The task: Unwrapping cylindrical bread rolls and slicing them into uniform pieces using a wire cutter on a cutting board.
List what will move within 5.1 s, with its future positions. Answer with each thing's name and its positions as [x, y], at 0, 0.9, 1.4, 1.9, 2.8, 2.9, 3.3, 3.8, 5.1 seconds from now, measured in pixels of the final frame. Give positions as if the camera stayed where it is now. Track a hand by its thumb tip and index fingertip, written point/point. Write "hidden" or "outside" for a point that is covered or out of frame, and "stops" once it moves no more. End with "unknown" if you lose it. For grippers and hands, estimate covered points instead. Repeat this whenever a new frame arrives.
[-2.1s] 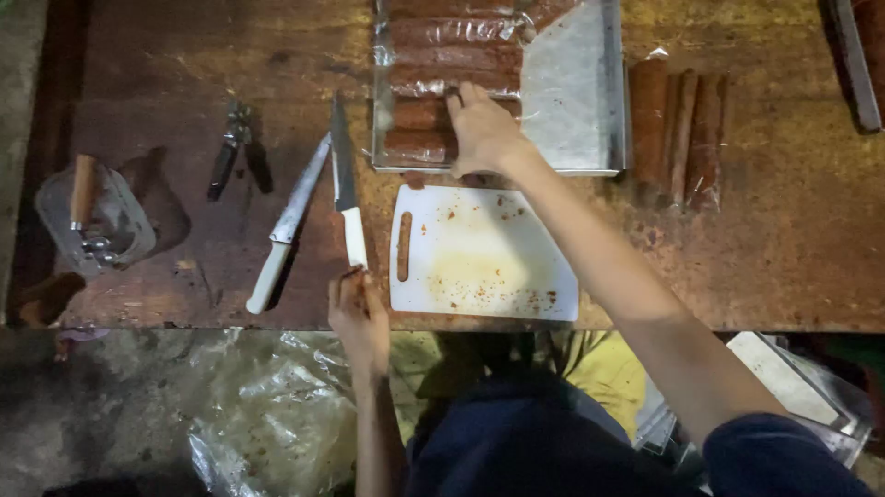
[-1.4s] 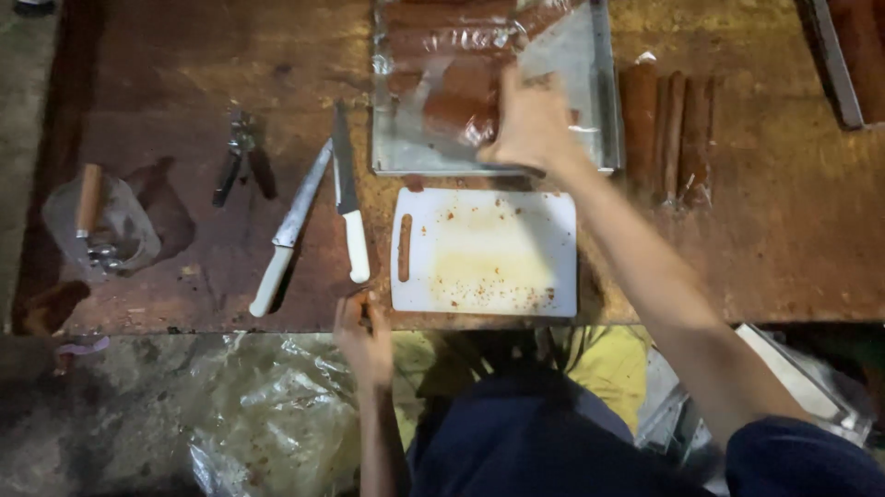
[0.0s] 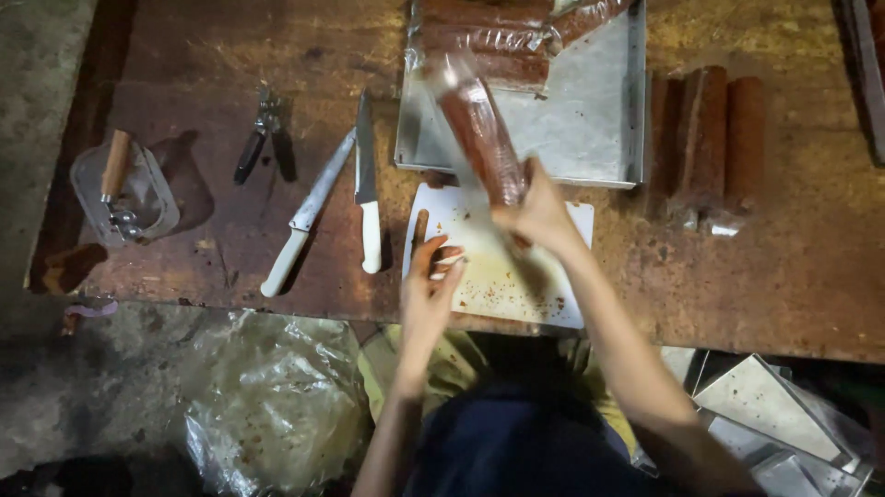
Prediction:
white-handled knife with dark blade: [368, 191] [368, 191] [368, 191] [368, 191] [447, 232] [458, 216] [448, 250] [441, 290] [342, 244]
brown bread roll: [488, 149] [529, 233] [506, 257] [510, 258] [499, 256] [501, 259] [500, 256] [498, 254] [494, 261]
clear plastic wrapper: [477, 131] [348, 249] [222, 422] [261, 399] hidden hidden hidden hidden hidden
left hand: [460, 264]/[446, 238] [290, 321]/[284, 302] [238, 472]/[267, 460] [328, 287]/[300, 285] [447, 281]/[433, 287] [453, 267]/[441, 276] [443, 306]/[431, 301] [447, 336]/[424, 340] [358, 286]/[362, 300]
right hand: [475, 219]/[505, 178] [537, 247]/[533, 227] [527, 280]/[507, 232] [487, 277]/[479, 229] [462, 274]/[464, 239] [465, 274]/[467, 242] [461, 271]/[468, 241] [476, 276]/[475, 241] unknown

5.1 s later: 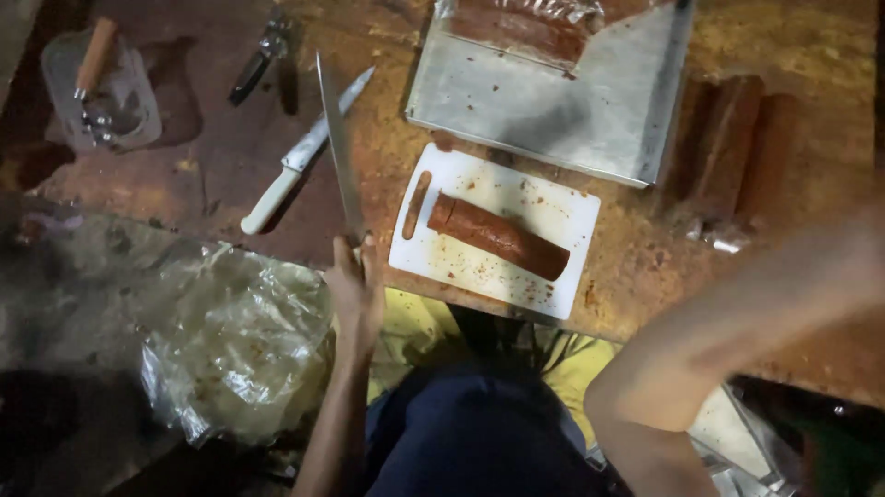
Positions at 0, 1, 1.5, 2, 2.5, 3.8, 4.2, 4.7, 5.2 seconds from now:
white-handled knife with dark blade: [344, 186] [413, 191] [348, 195] [368, 190] [396, 184] [453, 193] [484, 191] [443, 267] [486, 220]
left hand: [354, 236]/[356, 252] [414, 244]/[405, 257] [368, 239]/[363, 253] [382, 237]/[380, 253] [403, 237]/[396, 250] [443, 247]/[427, 253] [471, 236]/[452, 239] [440, 312]/[418, 326] [473, 264]/[453, 266]

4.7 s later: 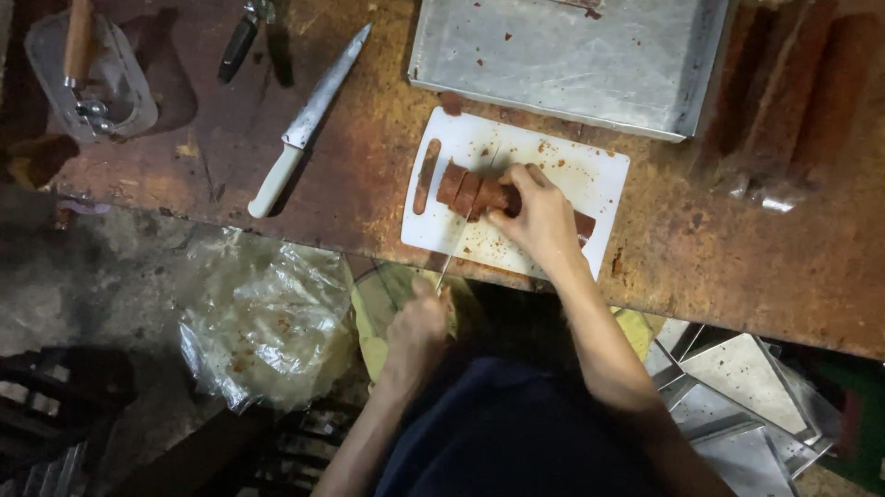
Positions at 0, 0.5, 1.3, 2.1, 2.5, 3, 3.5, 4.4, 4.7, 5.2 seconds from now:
white-handled knife with dark blade: [455, 246] [498, 195] [464, 255] [476, 276] [540, 201] [495, 258] [564, 196] [561, 231] [590, 184] [576, 176]
brown bread roll: [514, 206] [511, 202] [512, 198] [511, 199] [508, 202] [506, 199] [514, 203] [520, 206] [518, 198] [509, 186]
left hand: [454, 291]/[433, 306] [487, 242]/[465, 244] [455, 313]/[434, 318] [464, 323]/[442, 328] [523, 260]/[499, 261] [483, 306]/[463, 306] [540, 259]/[517, 261] [544, 275]/[521, 273] [562, 240]/[537, 242] [545, 238]/[525, 242]
right hand: [491, 223]/[502, 188] [508, 235]/[516, 200] [519, 239]/[524, 204] [521, 232]/[534, 198] [539, 240]/[556, 216] [542, 238]/[553, 209] [551, 245]/[567, 222] [562, 247]/[579, 220] [559, 237]/[578, 219] [552, 227]/[570, 211]

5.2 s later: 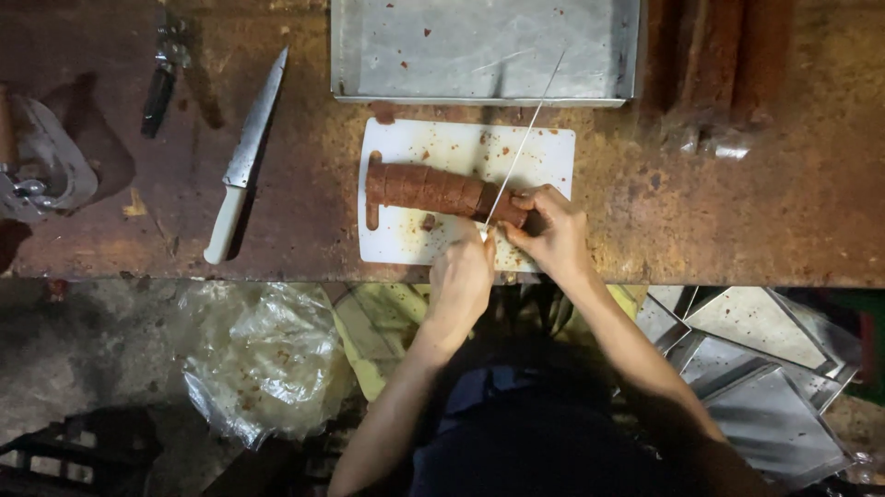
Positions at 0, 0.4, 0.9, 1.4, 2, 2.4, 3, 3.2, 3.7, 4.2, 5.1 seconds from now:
white-handled knife with dark blade: [510, 171] [455, 284] [528, 182] [477, 271] [288, 209] [305, 197] stops
brown bread roll: [448, 193] [450, 192] [451, 194] [450, 192] [433, 200] [448, 190] [561, 78] [541, 81] stops
brown bread roll: hidden hidden hidden hidden outside outside outside outside outside [433, 198] [479, 209]
clear plastic wrapper: hidden hidden hidden hidden outside outside outside outside outside [438, 203] [219, 305]
left hand: [494, 238]/[477, 245] [449, 337]/[431, 341] [512, 241]/[489, 246] [468, 323]/[449, 336] [319, 250]/[296, 258] [424, 213]/[410, 159] [521, 89]/[527, 54] [516, 123]/[515, 36] [391, 226]/[394, 216] [432, 200]/[441, 208] [207, 357]/[205, 368]
right hand: [502, 224]/[516, 206] [513, 240]/[520, 209] [520, 236]/[529, 209] [531, 242]/[541, 215] [510, 252]/[498, 202] [495, 225]/[481, 176] [583, 90]/[581, 48] [532, 13]/outside outside [452, 184]/[451, 141] [491, 240]/[471, 178]

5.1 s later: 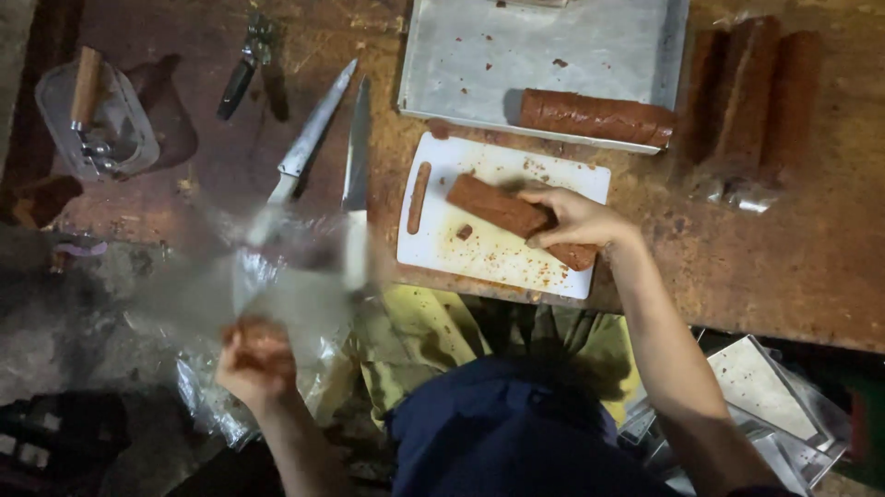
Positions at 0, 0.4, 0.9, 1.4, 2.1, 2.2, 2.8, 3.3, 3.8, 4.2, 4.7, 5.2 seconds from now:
white-handled knife with dark blade: [355, 193] [355, 193] [353, 186] [492, 303] [396, 218] [433, 208] [391, 217] [450, 193] [482, 154] [465, 205] [444, 275] [501, 167]
brown bread roll: [523, 221] [518, 205] [515, 193] [611, 173] [520, 218] stops
clear plastic wrapper: [256, 283] [279, 346] hidden hidden hidden hidden hidden hidden hidden hidden hidden hidden
left hand: [240, 328]/[238, 339] [280, 400]/[285, 410] [372, 230]/[339, 212] [467, 345]/[460, 339] [403, 262]/[397, 260] [417, 248]/[415, 254] [373, 249]/[381, 250] [450, 258]/[443, 255] [471, 217]/[458, 224] [458, 267]/[444, 270] [442, 328]/[412, 325] [491, 224]/[475, 231]
right hand: [528, 252]/[514, 195] [506, 227]/[507, 179] [499, 207]/[504, 164] [594, 169]/[624, 132] [493, 232]/[488, 185] [491, 232]/[489, 189] [493, 229]/[491, 188] [480, 226]/[485, 192] [486, 223]/[489, 197] [484, 224]/[488, 196] [495, 232]/[500, 199] [503, 229]/[508, 204]

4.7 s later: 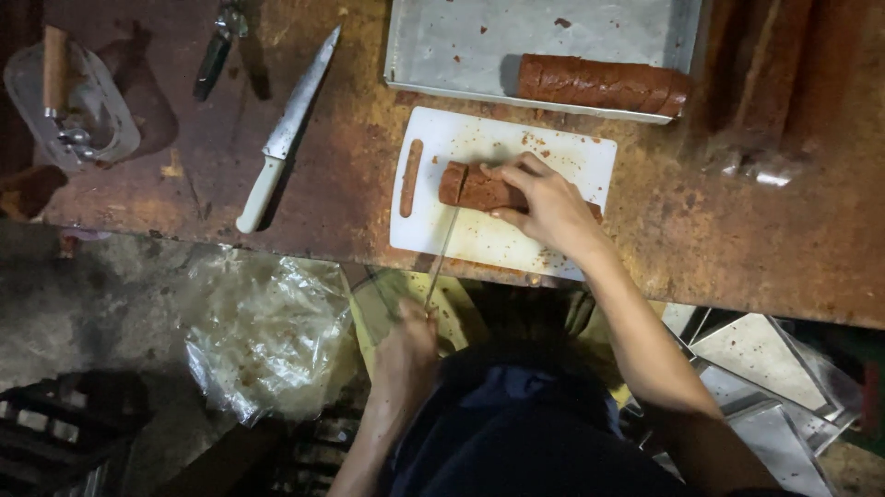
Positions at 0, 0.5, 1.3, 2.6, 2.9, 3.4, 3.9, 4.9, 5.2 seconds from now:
white-handled knife with dark blade: [440, 260] [496, 144] [460, 249] [485, 241] [538, 149] [489, 248] [500, 250] [483, 283] [539, 216]
left hand: [438, 315]/[408, 311] [486, 208]/[470, 214] [464, 301]/[437, 296] [485, 288]/[466, 308] [521, 219]/[502, 226] [492, 300]/[467, 307] [498, 289]/[471, 283] [470, 335]/[452, 340] [526, 269]/[507, 275]
right hand: [490, 217]/[495, 181] [500, 212]/[505, 185] [510, 218]/[508, 183] [531, 220]/[535, 189] [534, 217]/[541, 193] [531, 215]/[540, 193] [547, 228]/[556, 195] [547, 223]/[556, 190] [562, 236]/[573, 206]

